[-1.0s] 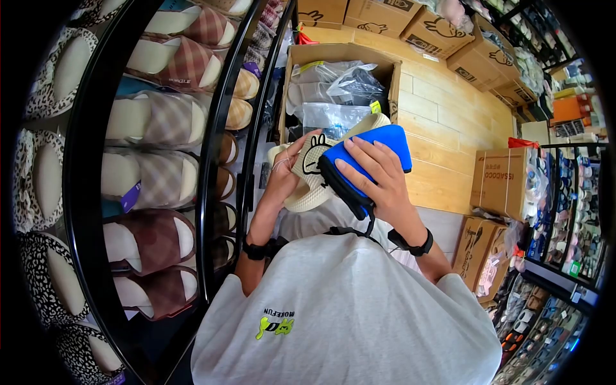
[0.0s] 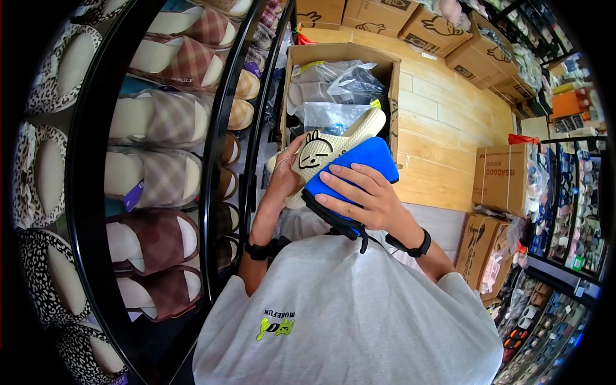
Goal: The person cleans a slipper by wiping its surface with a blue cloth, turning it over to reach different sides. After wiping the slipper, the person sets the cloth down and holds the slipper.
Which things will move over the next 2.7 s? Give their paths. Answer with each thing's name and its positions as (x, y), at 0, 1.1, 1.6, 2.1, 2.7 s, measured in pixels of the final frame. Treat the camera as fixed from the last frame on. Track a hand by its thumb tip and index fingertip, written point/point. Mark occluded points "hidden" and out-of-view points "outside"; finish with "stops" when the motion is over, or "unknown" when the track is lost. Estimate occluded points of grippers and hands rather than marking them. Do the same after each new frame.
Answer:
blue cloth with black edge: (352, 181) (352, 168) (353, 171) (366, 160) (375, 161)
left hand: (308, 151)/(315, 128) (302, 170)/(310, 134) (308, 150)/(319, 128) (321, 151)/(326, 124) (322, 159)/(331, 129)
right hand: (339, 201)/(317, 192) (343, 190)/(318, 172) (345, 192)/(317, 174) (348, 184)/(332, 158) (357, 181)/(344, 156)

